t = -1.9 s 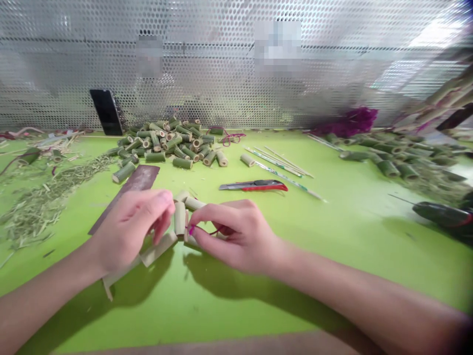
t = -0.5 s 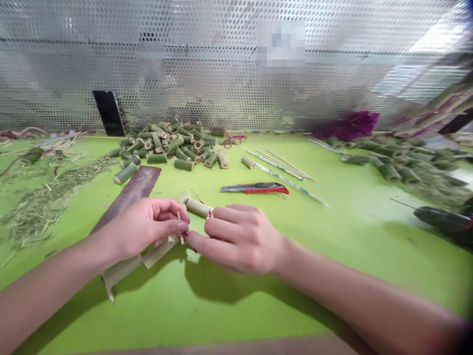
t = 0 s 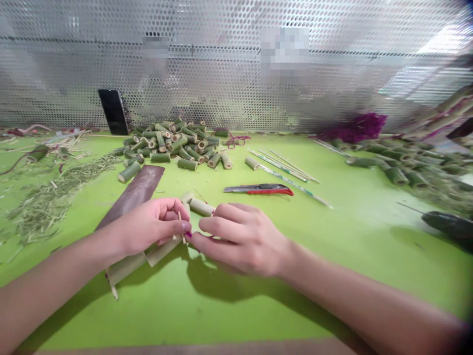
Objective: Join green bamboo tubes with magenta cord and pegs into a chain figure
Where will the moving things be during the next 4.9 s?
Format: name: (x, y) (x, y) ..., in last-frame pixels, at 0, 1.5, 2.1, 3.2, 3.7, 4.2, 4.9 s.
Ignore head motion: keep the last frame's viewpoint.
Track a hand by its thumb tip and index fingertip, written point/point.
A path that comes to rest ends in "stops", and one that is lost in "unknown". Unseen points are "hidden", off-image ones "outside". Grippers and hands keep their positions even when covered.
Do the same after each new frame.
magenta cord: (188, 235) (198, 219) (197, 223) (193, 213) (194, 213) (194, 210) (203, 222)
left hand: (204, 230)/(185, 226) (196, 223)/(182, 226) (197, 214)/(191, 210) (197, 214)/(195, 202) (196, 212)/(195, 201) (192, 216)/(202, 205) (193, 215)/(196, 211)
right hand: (200, 238)/(193, 238) (200, 223)/(198, 226) (202, 226)/(199, 226) (194, 211)/(194, 218) (194, 210)/(193, 216) (194, 212)/(189, 218) (197, 214)/(198, 225)

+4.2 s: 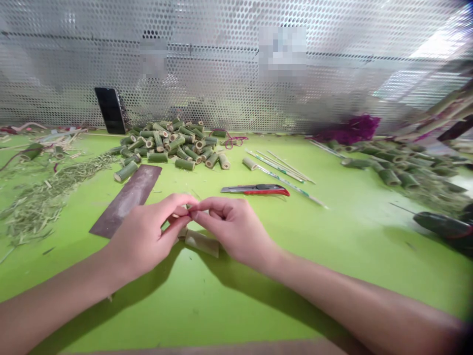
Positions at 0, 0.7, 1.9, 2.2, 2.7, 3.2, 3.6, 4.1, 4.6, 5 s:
magenta cord: (191, 210) (200, 222) (186, 210) (186, 211) (206, 215) (207, 218) (208, 216) (202, 202) (207, 200) (207, 203)
small bamboo peg: hidden hidden hidden hidden (194, 234) (198, 221) (197, 211) (190, 202) (193, 216) (195, 203)
left hand: (188, 216)/(198, 206) (189, 215)/(193, 211) (181, 205)/(182, 215) (173, 205)/(164, 227) (182, 222)/(169, 238) (186, 236)/(174, 256) (188, 223)/(173, 246) (177, 195)/(169, 222) (190, 207)/(174, 233) (191, 212)/(181, 233)
right hand: (191, 212)/(185, 219) (193, 214)/(195, 225) (186, 224)/(193, 226) (196, 211)/(199, 225) (197, 201)/(217, 218) (200, 200)/(221, 218) (202, 196)/(224, 213) (202, 194)/(226, 213) (206, 186)/(212, 200) (190, 203)/(185, 214)

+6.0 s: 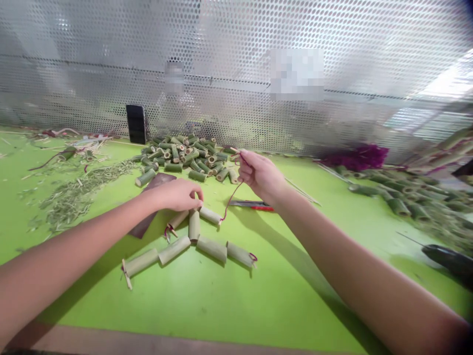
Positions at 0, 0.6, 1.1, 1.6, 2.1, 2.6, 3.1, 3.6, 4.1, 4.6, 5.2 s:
short pale green bamboo tube: (194, 196) (193, 197) (202, 195) (203, 196) (204, 198) (202, 190) (199, 179) (185, 183) (191, 193) stops
magenta cord: (231, 196) (231, 197) (227, 199) (225, 202) (223, 203) (215, 207) (204, 189) (194, 192) (199, 193) stops
small bamboo peg: (235, 151) (218, 172) (208, 189) (207, 192) hidden hidden hidden hidden hidden hidden hidden
left hand: (202, 204)/(200, 204) (199, 192)/(194, 188) (208, 196)/(209, 179) (209, 198)/(211, 178) (212, 198)/(213, 182) (208, 186)/(204, 170) (202, 172)/(191, 167) (192, 180)/(184, 175) (196, 181)/(190, 193) (194, 182)/(188, 191) (200, 182)/(197, 191)
right hand: (237, 148)/(248, 163) (218, 168)/(229, 179) (211, 180)/(227, 188) (210, 187)/(215, 196) (208, 191)/(218, 198) (207, 182)/(205, 183) (197, 191)/(203, 200) (199, 201)/(204, 209) (204, 198)/(211, 206) stops

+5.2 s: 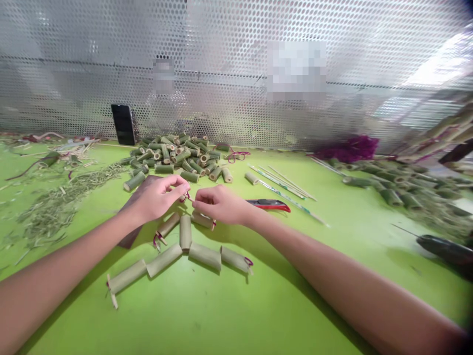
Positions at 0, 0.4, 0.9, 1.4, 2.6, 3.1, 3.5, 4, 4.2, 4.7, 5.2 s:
red utility knife: (265, 205) (265, 205) (265, 205) hidden (215, 196) (215, 194) (213, 194) (231, 180) (248, 178) (246, 186) (242, 190)
magenta cord: (189, 197) (189, 197) (188, 191) (191, 199) (192, 200) (194, 202) (195, 203) (197, 203) (197, 203) (194, 207) (194, 207)
left hand: (190, 184)/(188, 194) (191, 182)/(189, 191) (183, 175)/(179, 186) (190, 178)/(185, 187) (186, 177)/(186, 187) (192, 182)/(190, 192) unknown
right hand: (194, 203)/(202, 211) (192, 204)/(203, 211) (194, 200)/(204, 209) (202, 185)/(210, 193) (208, 198)/(215, 198) (209, 195)/(216, 195) (209, 196)/(216, 195) (228, 182)/(232, 183) (245, 177)/(249, 181) (242, 186)/(248, 189) (240, 191)/(244, 192)

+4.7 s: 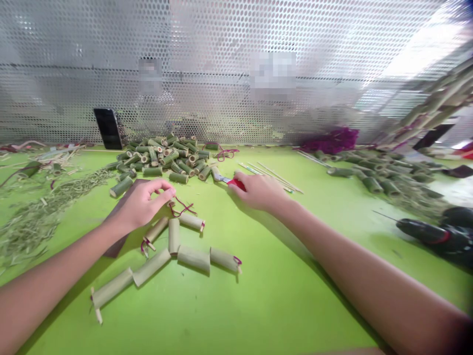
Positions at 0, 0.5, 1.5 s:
red utility knife: (236, 183) (233, 187) (229, 190)
left hand: (176, 189)/(174, 196) (172, 180)/(173, 188) unknown

